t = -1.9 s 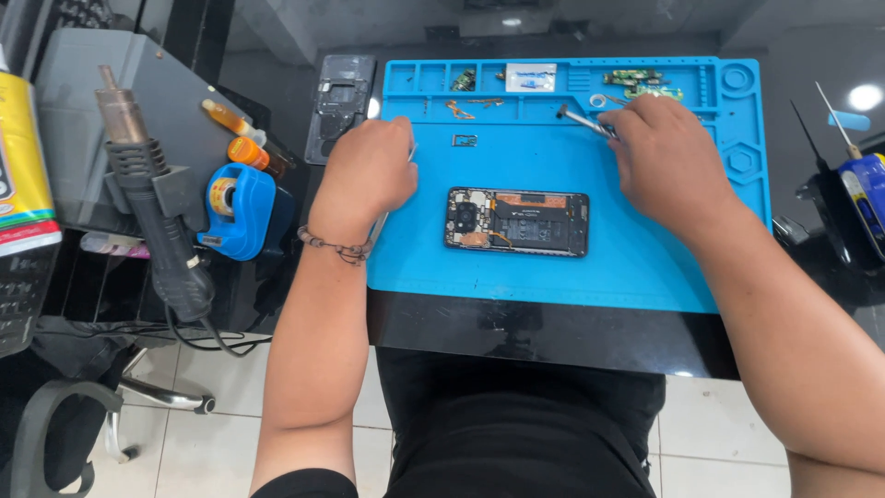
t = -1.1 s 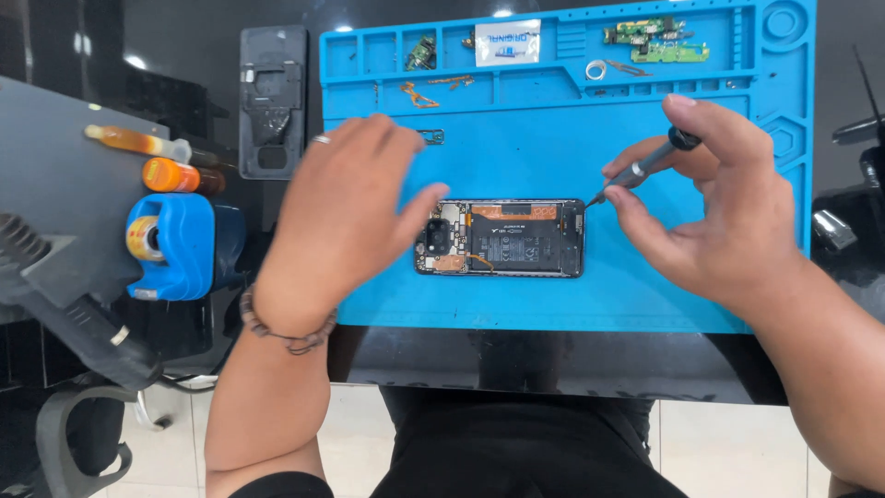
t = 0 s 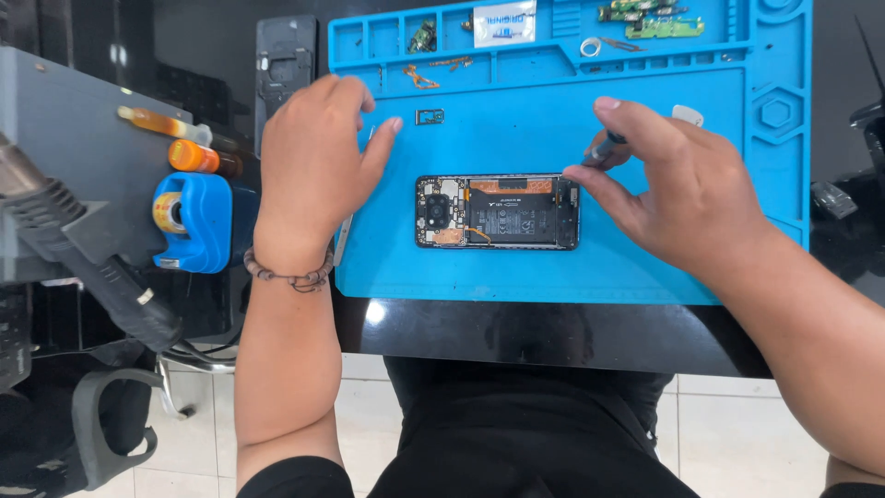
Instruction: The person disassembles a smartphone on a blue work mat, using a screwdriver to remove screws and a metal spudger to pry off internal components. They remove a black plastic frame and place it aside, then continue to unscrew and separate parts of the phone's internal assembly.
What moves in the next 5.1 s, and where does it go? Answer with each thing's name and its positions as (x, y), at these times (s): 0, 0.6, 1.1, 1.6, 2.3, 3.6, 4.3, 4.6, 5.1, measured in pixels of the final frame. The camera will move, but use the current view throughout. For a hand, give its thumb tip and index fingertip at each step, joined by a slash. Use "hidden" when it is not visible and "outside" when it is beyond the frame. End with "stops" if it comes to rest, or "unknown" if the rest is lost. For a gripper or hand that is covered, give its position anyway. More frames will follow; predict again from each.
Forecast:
grey precision screwdriver: (599, 152) (610, 151) (619, 146) (611, 156) (609, 154) (616, 145) (609, 144) (608, 150) (605, 152)
silver metal tweezers: (350, 210) (361, 197) (483, 188) (476, 153) (500, 176) (496, 182) stops
left hand: (395, 125)/(365, 119) (354, 184)/(346, 190) (474, 183)/(474, 181) (481, 170)/(473, 172) (476, 185)/(491, 186) (492, 190)/(496, 196) stops
right hand: (580, 178)/(610, 112) (581, 167)/(610, 111) (578, 165)/(630, 109) (589, 173)/(614, 136) (587, 173)/(617, 131) (586, 150)/(617, 127) (590, 155)/(611, 108) (579, 165)/(611, 120) (591, 162)/(606, 126)

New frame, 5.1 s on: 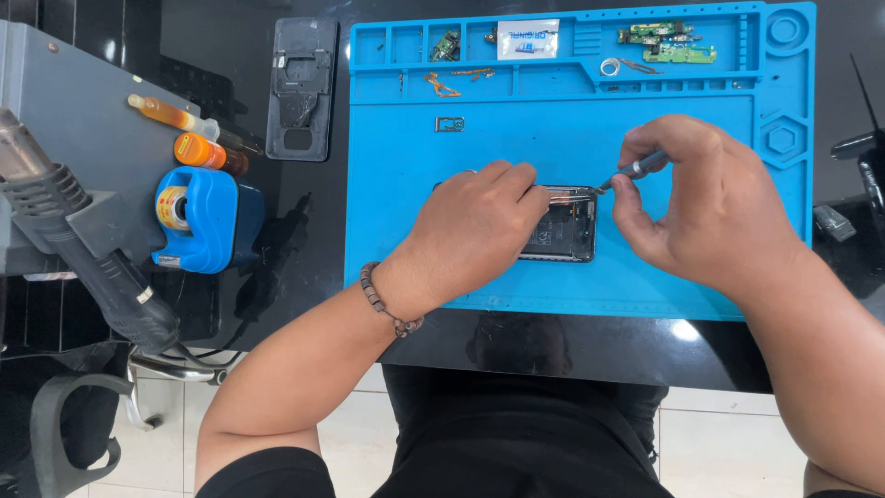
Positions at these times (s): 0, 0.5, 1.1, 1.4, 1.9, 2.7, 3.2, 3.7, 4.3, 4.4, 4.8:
left hand: (524, 202)/(526, 211) (520, 202)/(521, 214) (519, 203)/(521, 215) (529, 200)/(518, 221) (549, 208)/(527, 212) (527, 199)/(515, 220) (517, 199)/(516, 220) stops
right hand: (620, 178)/(642, 143) (612, 185)/(632, 147) (615, 166)/(653, 124) (620, 180)/(633, 140) (601, 178)/(634, 139) (623, 172)/(636, 143) (618, 177)/(634, 143) (616, 174)/(640, 133) (623, 178)/(637, 136) (618, 179)/(638, 130) (618, 177)/(641, 130)

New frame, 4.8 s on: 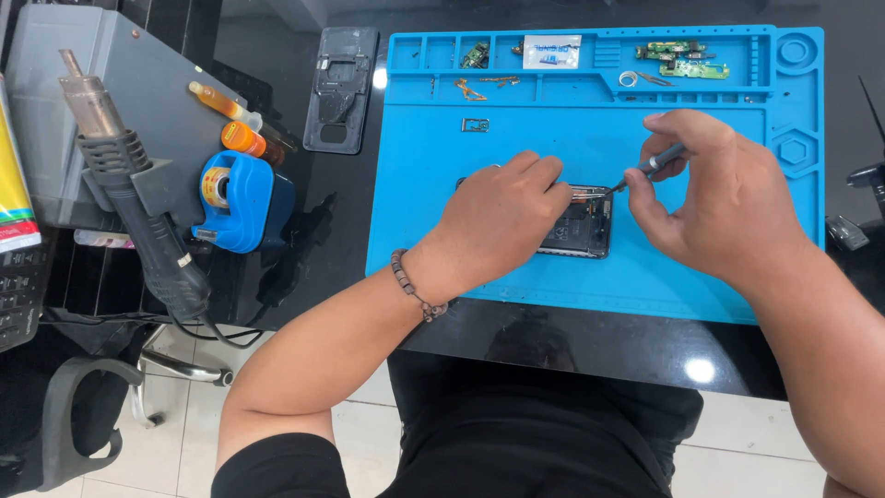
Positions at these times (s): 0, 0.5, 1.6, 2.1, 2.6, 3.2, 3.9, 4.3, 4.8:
grey precision screwdriver: (653, 165) (658, 160) (659, 161) (653, 166) (659, 164) (692, 142) (671, 141) (714, 130) (690, 145)
silver metal tweezers: (556, 195) (559, 194) (556, 196) (556, 195) (556, 196) (553, 192) (540, 202) (526, 207) (526, 207)
left hand: (538, 197)/(541, 212) (546, 198)/(547, 208) (537, 196)/(539, 210) (544, 193)/(534, 211) (549, 193)/(535, 207) (551, 197)/(533, 212) (570, 188)/(566, 174) (509, 121)/(490, 144) (466, 112)/(466, 126)
right hand: (635, 174)/(658, 126) (627, 171)/(668, 121) (626, 173)/(667, 119) (644, 182)/(662, 122) (647, 181)/(666, 121) (674, 152)/(725, 93) (643, 155)/(713, 103) (685, 127)/(768, 85) (669, 145)/(742, 104)

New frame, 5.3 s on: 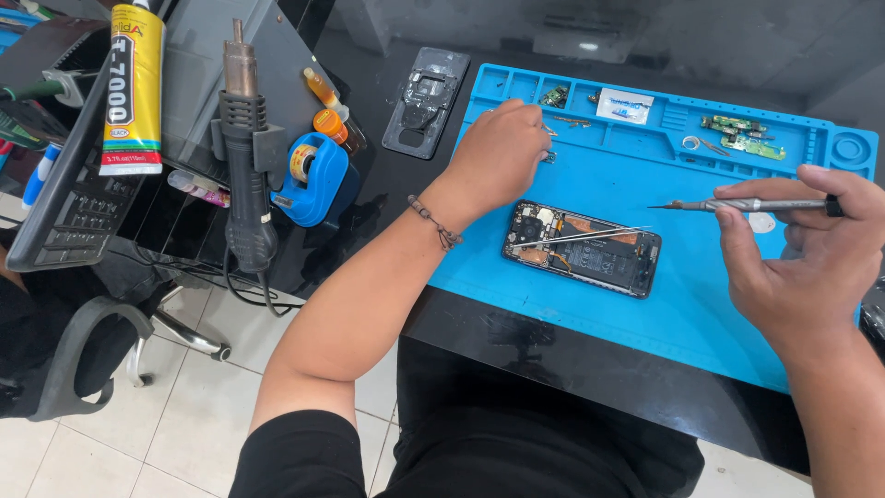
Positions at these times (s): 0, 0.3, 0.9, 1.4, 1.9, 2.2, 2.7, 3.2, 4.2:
grey precision screwdriver: (747, 205) (745, 206) (734, 217) (748, 213) (713, 222) (709, 220) (697, 226) (691, 227) (720, 222)
silver metal tweezers: (575, 238) (575, 238) (598, 237) (603, 212) (587, 234) (592, 232) (596, 232) (601, 235) (612, 244)
left hand: (531, 143)/(521, 168) (529, 142)/(530, 164) (604, 254)/(593, 235) (597, 215)/(588, 215) (586, 233)/(580, 230) (585, 233)/(578, 231) (590, 233)/(582, 232) (592, 233)/(583, 237) (585, 232)/(581, 244)
right hand: (723, 206)/(799, 182) (724, 206)/(798, 184) (712, 217)/(766, 178) (725, 211)/(788, 175) (696, 221)/(744, 177) (692, 225)/(730, 179) (665, 229)/(712, 194) (676, 243)/(693, 200) (702, 234)/(711, 227)

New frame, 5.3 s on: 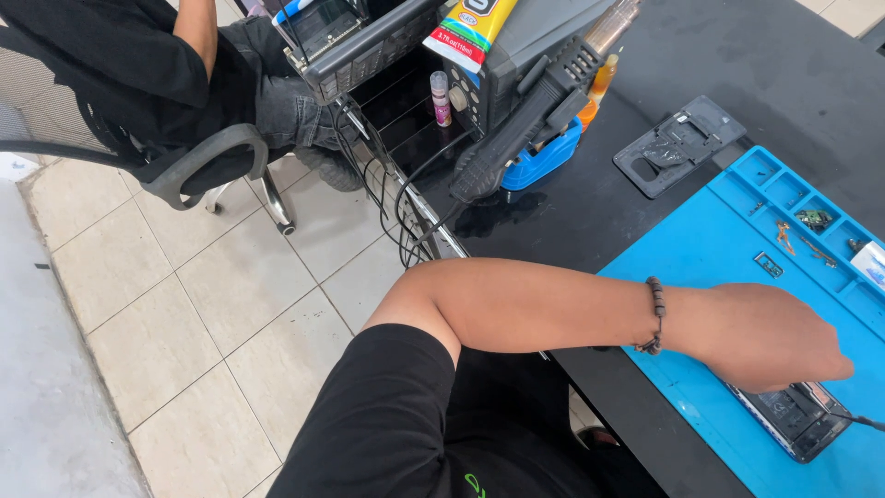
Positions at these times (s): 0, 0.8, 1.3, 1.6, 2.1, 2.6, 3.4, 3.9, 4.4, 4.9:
silver metal tweezers: (791, 390) (793, 383) (807, 378) (811, 382) (814, 379) (808, 366) (797, 369) (789, 370) (798, 372) (798, 372)
left hand: (792, 358)/(789, 369) (793, 355)/(787, 366) (771, 354)/(776, 368) (782, 359)/(778, 369) (787, 360)/(778, 368) (801, 357)/(786, 353) (784, 360)/(776, 361) (777, 379)/(776, 362) (794, 387)/(802, 364) (798, 386)/(806, 364)

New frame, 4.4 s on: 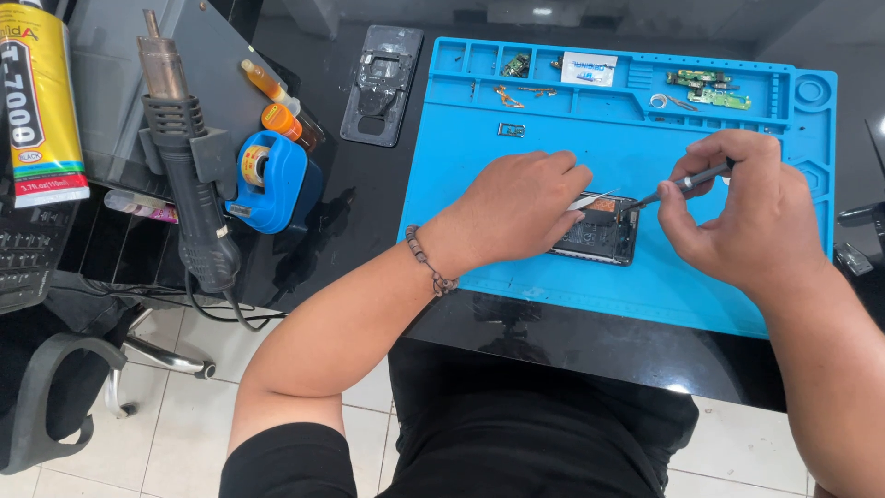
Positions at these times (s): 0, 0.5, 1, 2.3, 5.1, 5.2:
grey precision screwdriver: (683, 184) (677, 188) (680, 185) (679, 187) (721, 154) (717, 162)
left hand: (578, 218)/(567, 199) (580, 216)/(569, 196) (580, 216)/(568, 198) (581, 217)/(573, 196) (626, 199)/(628, 211) (616, 205)/(625, 208)
right hand: (669, 187)/(703, 153) (650, 192)/(694, 160) (669, 197)/(690, 156) (680, 207)/(695, 160) (714, 132)/(722, 141) (706, 149)/(742, 114)

